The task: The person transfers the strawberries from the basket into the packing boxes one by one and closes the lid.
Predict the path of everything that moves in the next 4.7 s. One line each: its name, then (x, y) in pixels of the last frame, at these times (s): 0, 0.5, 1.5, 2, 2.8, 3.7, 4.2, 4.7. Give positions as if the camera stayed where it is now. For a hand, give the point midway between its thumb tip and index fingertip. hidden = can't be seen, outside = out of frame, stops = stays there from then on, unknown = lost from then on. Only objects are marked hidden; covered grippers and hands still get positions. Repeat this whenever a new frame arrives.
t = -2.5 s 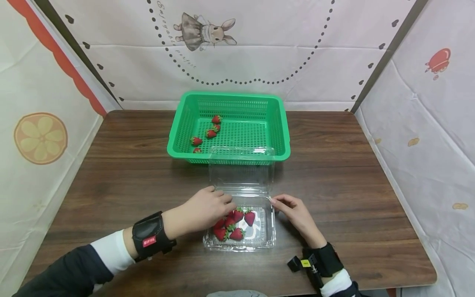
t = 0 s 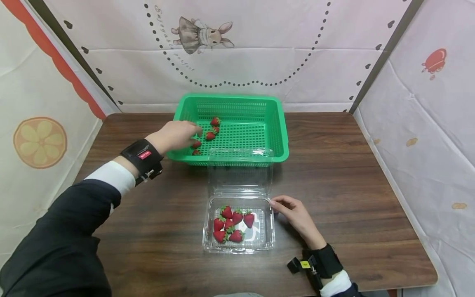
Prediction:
red strawberry: (196, 153) (196, 153) hidden hidden (197, 136) (195, 116) (208, 121) (227, 138)
left hand: (191, 141) (193, 145) (198, 152) (197, 153) (195, 140) (194, 122) (206, 130) (224, 146)

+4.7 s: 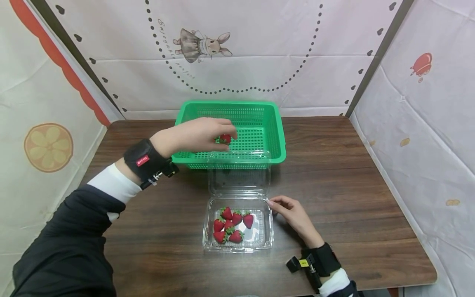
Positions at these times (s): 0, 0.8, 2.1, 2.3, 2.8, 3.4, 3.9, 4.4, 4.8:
red strawberry: (225, 139) (245, 173) hidden hidden hidden hidden (241, 221) stops
left hand: (223, 147) (240, 181) (234, 228) (234, 229) (234, 227) (235, 226) (232, 206) (222, 171) (208, 151)

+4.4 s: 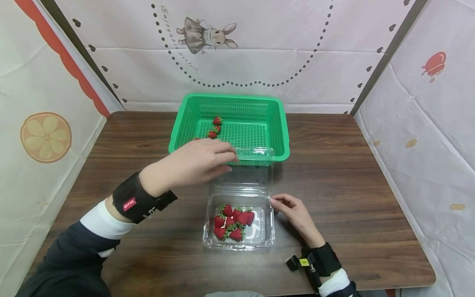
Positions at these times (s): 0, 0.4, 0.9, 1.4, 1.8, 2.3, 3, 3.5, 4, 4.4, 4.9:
left hand: (225, 168) (211, 148) (199, 137) (196, 142) (193, 147) (195, 143) (194, 142) (193, 136) (191, 124) (191, 117) (195, 111)

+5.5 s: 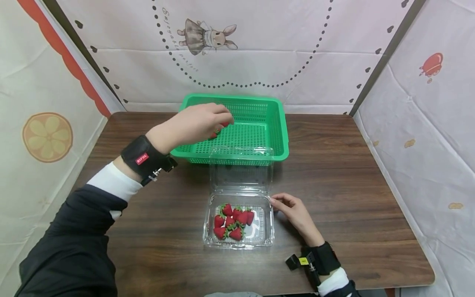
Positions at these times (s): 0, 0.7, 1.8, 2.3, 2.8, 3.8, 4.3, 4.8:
red strawberry: (225, 124) (254, 158) hidden hidden hidden (258, 211) stops
left hand: (218, 128) (248, 161) (251, 214) (250, 217) (250, 217) (251, 205) (241, 168) (222, 143)

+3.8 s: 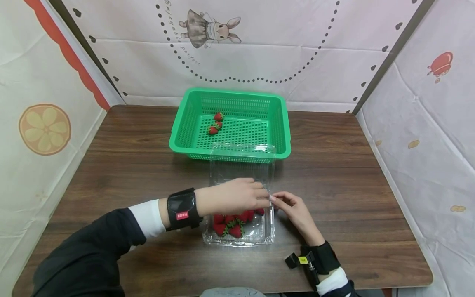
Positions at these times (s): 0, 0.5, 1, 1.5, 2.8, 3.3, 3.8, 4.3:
left hand: (252, 204) (243, 166) (224, 141) (204, 124) (207, 127) stops

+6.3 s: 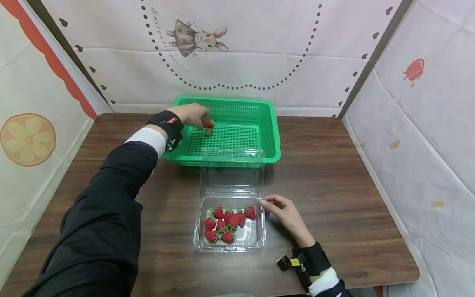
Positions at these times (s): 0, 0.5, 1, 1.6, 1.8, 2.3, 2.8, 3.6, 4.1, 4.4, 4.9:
red strawberry: (208, 123) (226, 120) (249, 134) (255, 169) (251, 184) (247, 203) hidden hidden hidden hidden hidden
left hand: (196, 125) (218, 124) (238, 138) (245, 173) (241, 185) (239, 205) (246, 211) (241, 221) stops

